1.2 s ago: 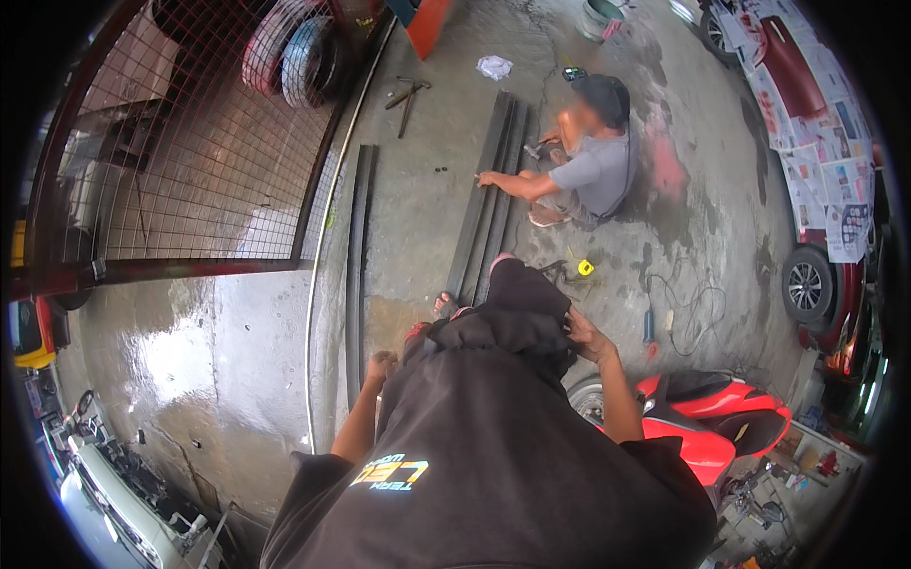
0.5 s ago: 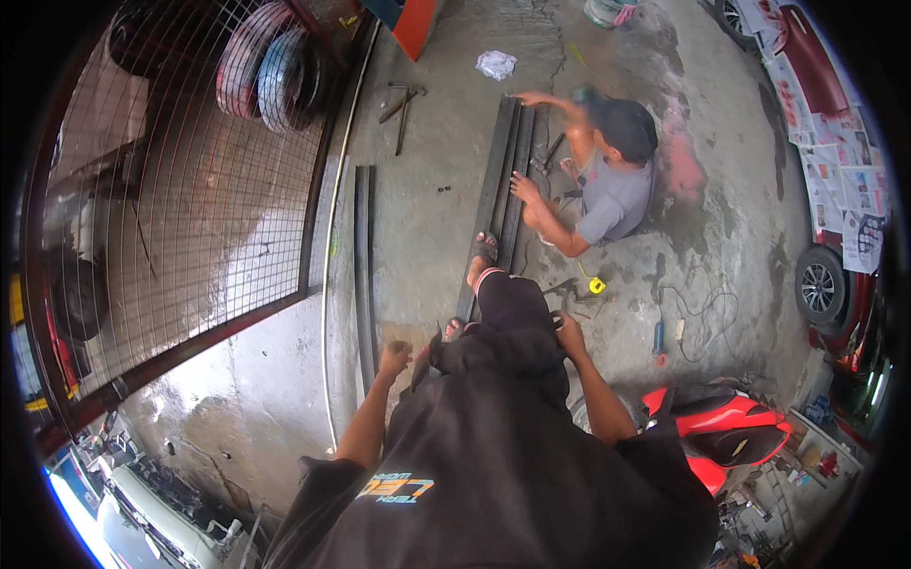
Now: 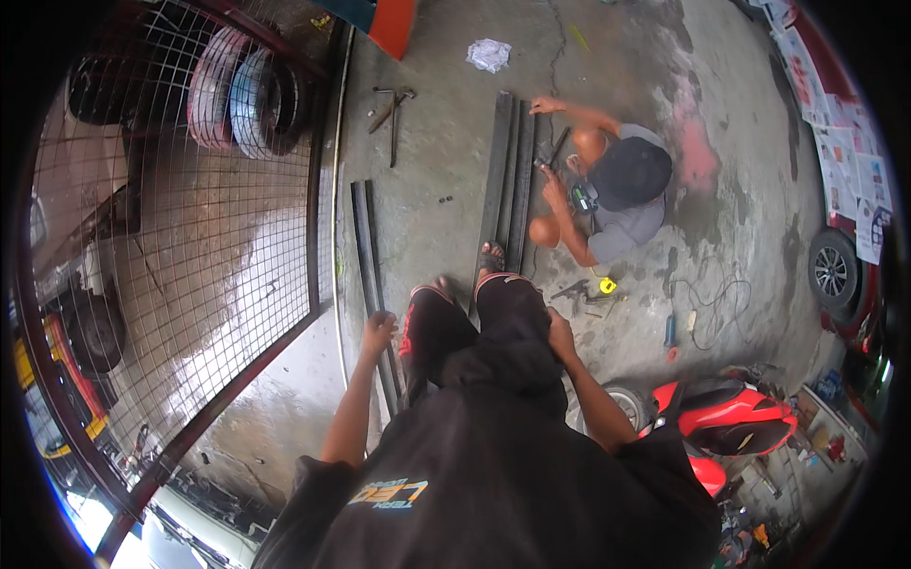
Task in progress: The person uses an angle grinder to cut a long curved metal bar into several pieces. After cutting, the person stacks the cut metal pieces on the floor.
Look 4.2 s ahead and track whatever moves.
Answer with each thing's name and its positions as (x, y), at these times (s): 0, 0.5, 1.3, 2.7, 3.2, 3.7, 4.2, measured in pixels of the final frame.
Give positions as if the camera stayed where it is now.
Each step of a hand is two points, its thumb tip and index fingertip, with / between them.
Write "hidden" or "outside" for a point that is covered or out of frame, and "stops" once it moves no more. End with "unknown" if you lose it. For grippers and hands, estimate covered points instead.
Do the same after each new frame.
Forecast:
dark safety glasses: hidden hidden hidden hidden hidden (646, 479) (696, 421)
left hand: (392, 315)/(392, 314) (368, 248)/(366, 247) (584, 318)/(579, 314) (632, 429)/(625, 428) (623, 436)/(612, 430) (626, 444)/(613, 437) (705, 411)/(704, 412)
right hand: (538, 326)/(542, 309) (503, 385)/(521, 378) (597, 378)/(593, 381) (629, 484)/(622, 478) (638, 455)/(631, 450) (649, 475)/(643, 476) (687, 434)/(685, 432)

